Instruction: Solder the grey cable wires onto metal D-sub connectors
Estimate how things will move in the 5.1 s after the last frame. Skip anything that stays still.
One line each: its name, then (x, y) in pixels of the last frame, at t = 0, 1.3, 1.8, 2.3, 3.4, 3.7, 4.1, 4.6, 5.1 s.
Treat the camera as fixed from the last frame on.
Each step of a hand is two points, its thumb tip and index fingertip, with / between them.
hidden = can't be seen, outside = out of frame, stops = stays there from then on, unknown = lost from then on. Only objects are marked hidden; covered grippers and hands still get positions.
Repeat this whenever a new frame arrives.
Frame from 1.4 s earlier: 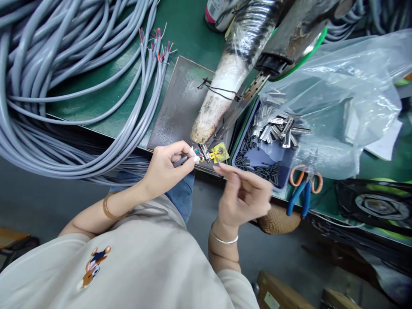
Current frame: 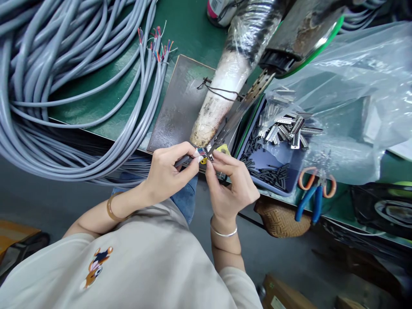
grey cable with metal D-sub connector: (185, 159) (180, 170) (182, 176) (153, 189) (153, 189) hidden hidden hidden hidden
grey cable with stripped coloured wires: hidden hidden hidden hidden (36, 146) (170, 194) (190, 187) (185, 188) (179, 180)
thin solder wire: (211, 156) (212, 171) (211, 151) (256, 157) (281, 192) (306, 229) (238, 171) (227, 166) (221, 166)
left hand: (197, 157)/(196, 163) (189, 167)/(189, 173) (185, 180)/(188, 185) (145, 155)/(142, 126) (69, 168)/(47, 157) (171, 220)/(182, 200) (206, 194)/(208, 187) (199, 192)/(203, 187) (201, 183)/(194, 184)
right hand: (207, 163)/(208, 166) (223, 176)/(226, 176) (209, 161)/(206, 152) (265, 176)/(264, 164) (293, 228)/(283, 202) unknown

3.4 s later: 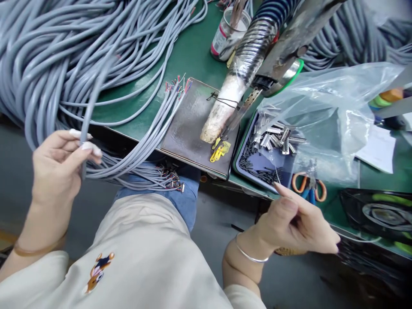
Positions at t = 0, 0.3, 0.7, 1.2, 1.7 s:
grey cable with stripped coloured wires: (86, 129) (191, 170) (200, 178) (195, 180) (191, 172)
thin solder wire: (277, 173) (294, 181) (241, 164) (231, 161) (227, 160)
left hand: (105, 150)/(89, 139) (193, 187)/(199, 178) (215, 183)/(215, 180) (207, 183)/(210, 181) (212, 169)/(203, 175)
right hand: (288, 198)/(279, 184) (367, 255)/(287, 179) (234, 175)/(228, 175) (216, 177)/(214, 180) (206, 177)/(205, 175)

